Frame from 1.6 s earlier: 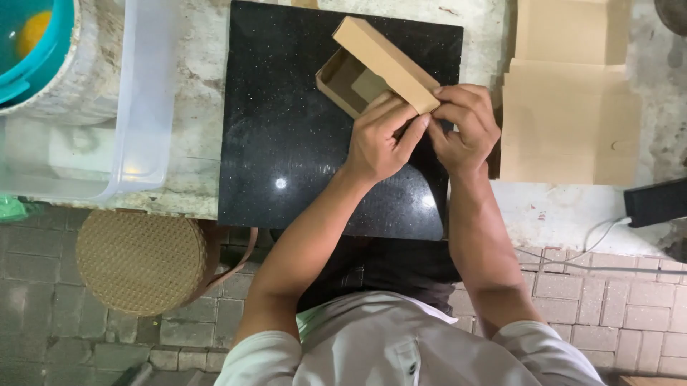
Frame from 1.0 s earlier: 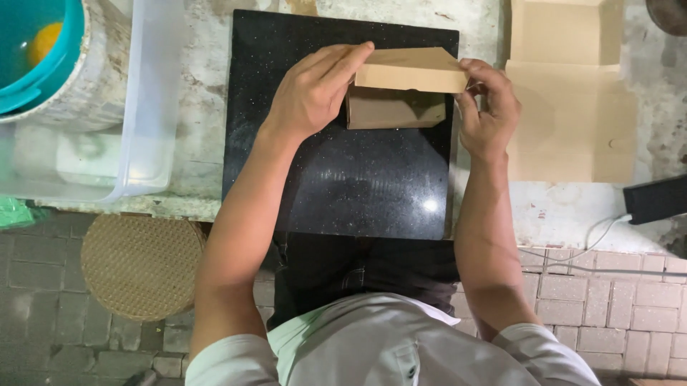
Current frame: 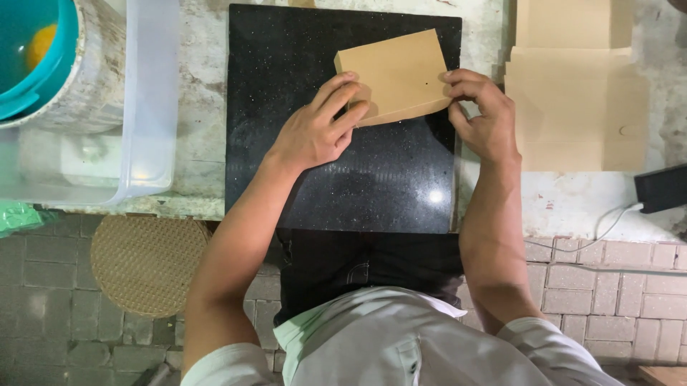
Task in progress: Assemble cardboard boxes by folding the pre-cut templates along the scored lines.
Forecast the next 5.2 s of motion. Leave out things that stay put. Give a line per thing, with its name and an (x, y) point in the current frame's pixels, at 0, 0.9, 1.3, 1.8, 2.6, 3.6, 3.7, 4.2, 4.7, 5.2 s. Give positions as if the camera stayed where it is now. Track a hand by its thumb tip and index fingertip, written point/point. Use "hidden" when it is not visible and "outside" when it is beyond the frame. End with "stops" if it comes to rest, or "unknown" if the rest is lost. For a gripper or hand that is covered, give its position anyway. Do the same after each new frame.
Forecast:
folded brown cardboard box: (393, 75) (395, 70) (433, 1) outside hidden hidden hidden outside outside hidden
brown cardboard box template: (574, 86) (574, 86) (574, 86) (574, 86) (604, 81) (642, 50) (632, 47) outside (479, 77) (346, 126)
left hand: (350, 114)/(363, 109) (372, 111)/(390, 104) (400, 52)/(417, 44) (401, 80)/(398, 61) (409, 86)/(405, 73) (411, 96)/(409, 79) (410, 94)/(408, 77) (407, 92)/(408, 76) (389, 121)/(383, 60) (280, 148)/(319, 94)
right hand: (455, 98)/(451, 94) (448, 85)/(451, 84) (482, 42)/(496, 38) outside (511, 122)/(537, 104) (624, 116)/(617, 130) (633, 128)/(622, 121) outside (532, 119)/(530, 115) (338, 204)/(312, 166)

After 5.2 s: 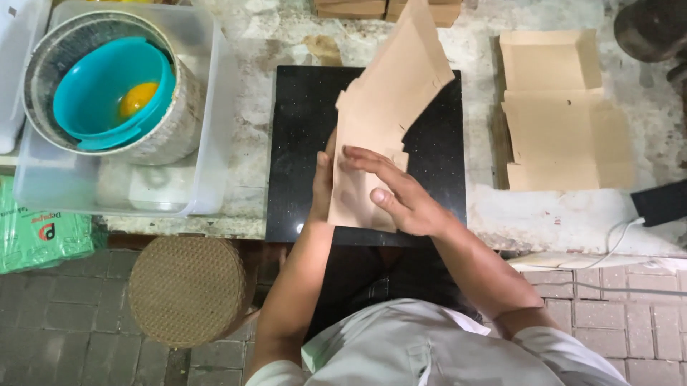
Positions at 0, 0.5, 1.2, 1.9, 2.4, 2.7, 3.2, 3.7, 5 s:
brown cardboard box template: (383, 118) (416, 173) (344, 92) (342, 83) (335, 75) (329, 76) (334, 73) (335, 74) (380, 67)
left hand: (324, 151)/(351, 115) (365, 198)/(348, 166) (408, 166)/(405, 136) (386, 122)/(378, 132) (381, 119)/(378, 123) (394, 125)/(385, 108) (391, 122)/(386, 105) (389, 122)/(388, 107) (377, 107)/(370, 102)
right hand: (372, 189)/(350, 164) (457, 189)/(483, 172) (399, 103)/(400, 89) (406, 107)/(408, 88) (397, 126)/(400, 116) (403, 119)/(409, 111) (399, 119)/(406, 109) (395, 118)/(400, 109) (438, 102)/(444, 105)

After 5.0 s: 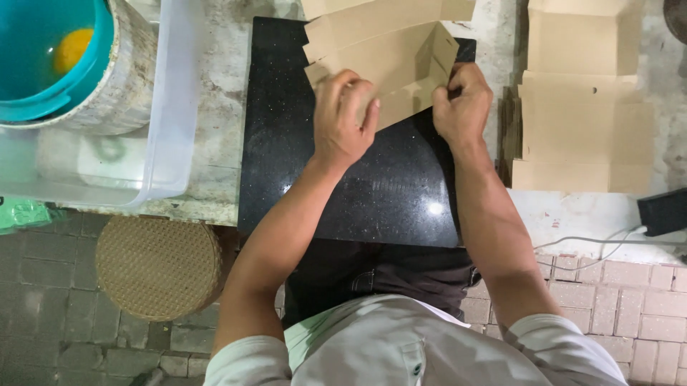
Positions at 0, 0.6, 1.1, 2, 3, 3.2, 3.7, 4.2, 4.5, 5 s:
brown cardboard box template: (384, 48) (395, 51) (389, 48) (416, 48) (417, 52) (413, 53) (414, 63) (408, 68) (368, 72) (377, 83)
left hand: (377, 96)/(369, 88) (354, 90)/(348, 66) (373, 108)/(349, 70) (384, 107)/(373, 92) (393, 107)/(389, 112) (393, 110)/(397, 109) (355, 108)/(350, 116) (343, 89)/(341, 84) (413, 72)/(407, 50) (411, 80)/(412, 82)
right hand: (448, 89)/(455, 94) (380, 148)/(377, 111) (402, 104)/(408, 108) (395, 108)/(390, 92) (390, 116)/(390, 94) (389, 118)/(390, 95) (400, 113)/(388, 101) (437, 86)/(461, 52) (410, 107)/(427, 63) (430, 83)/(438, 91)

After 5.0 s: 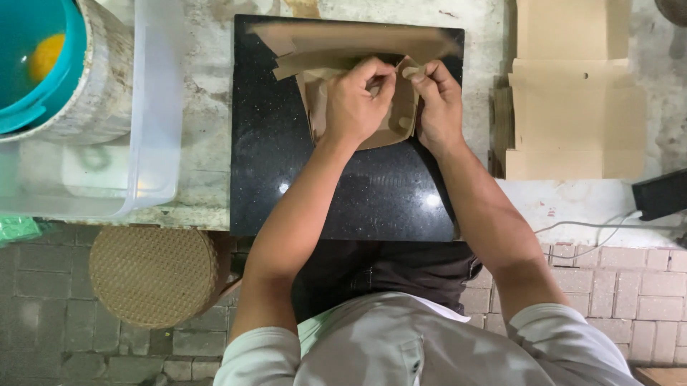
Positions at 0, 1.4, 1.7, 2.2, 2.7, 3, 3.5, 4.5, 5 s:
brown cardboard box template: (360, 77) (367, 98) (352, 82) (354, 83) (352, 80) (395, 78) (434, 67) (446, 38) (447, 41)
left hand: (393, 73)/(394, 74) (401, 76)/(396, 82) (401, 79)/(400, 70) (404, 74)/(404, 69) (403, 72)/(407, 67) (391, 61)/(390, 62) (397, 64)/(374, 14) (439, 93)/(422, 75) (410, 78)/(410, 75)
right hand: (413, 76)/(421, 83) (425, 76)/(426, 86) (415, 72)/(417, 64) (417, 77)/(413, 55) (412, 80)/(411, 53) (435, 58)/(429, 41) (471, 41)/(458, 26) (454, 77)/(444, 47) (445, 67)/(441, 79)

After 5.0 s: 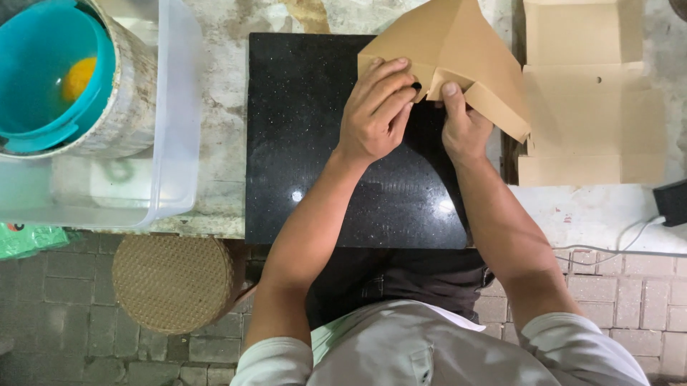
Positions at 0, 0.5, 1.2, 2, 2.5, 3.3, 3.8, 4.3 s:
brown cardboard box template: (451, 59) (458, 76) (466, 98) (395, 54) (410, 80) (376, 82) (359, 83) (359, 81)
left hand: (414, 96)/(415, 93) (423, 103)/(421, 97) (426, 102)/(425, 100) (340, 67)/(334, 41) (343, 67)/(350, 30) (426, 126)/(412, 97) (416, 103)/(414, 101) (422, 109)/(417, 106)
right hand: (450, 83)/(447, 94) (440, 95)/(438, 90) (430, 101)/(428, 92) (478, 76)/(501, 48) (482, 61)/(454, 69) (414, 114)/(444, 91) (436, 107)/(435, 102) (440, 108)/(435, 102)

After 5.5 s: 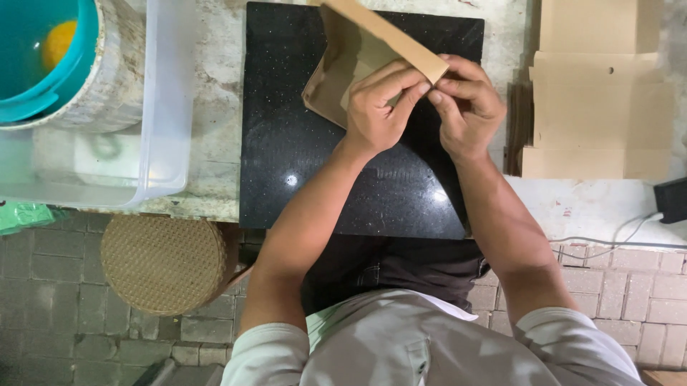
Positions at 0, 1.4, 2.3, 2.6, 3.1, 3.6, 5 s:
brown cardboard box template: (370, 59) (421, 40) (474, 49) (479, 51) (481, 53) (467, 47) (425, 47)
left hand: (427, 80)/(435, 70) (428, 84)/(440, 55) (429, 80)/(434, 75) (431, 81)/(435, 77) (435, 85)/(437, 80) (448, 91)/(446, 82) (386, 49)/(379, 28)
right hand: (434, 92)/(440, 86) (435, 95)/(438, 78) (448, 87)/(443, 81) (445, 88)/(448, 76) (444, 93)/(447, 74) (455, 84)/(450, 72) (435, 91)/(454, 43)

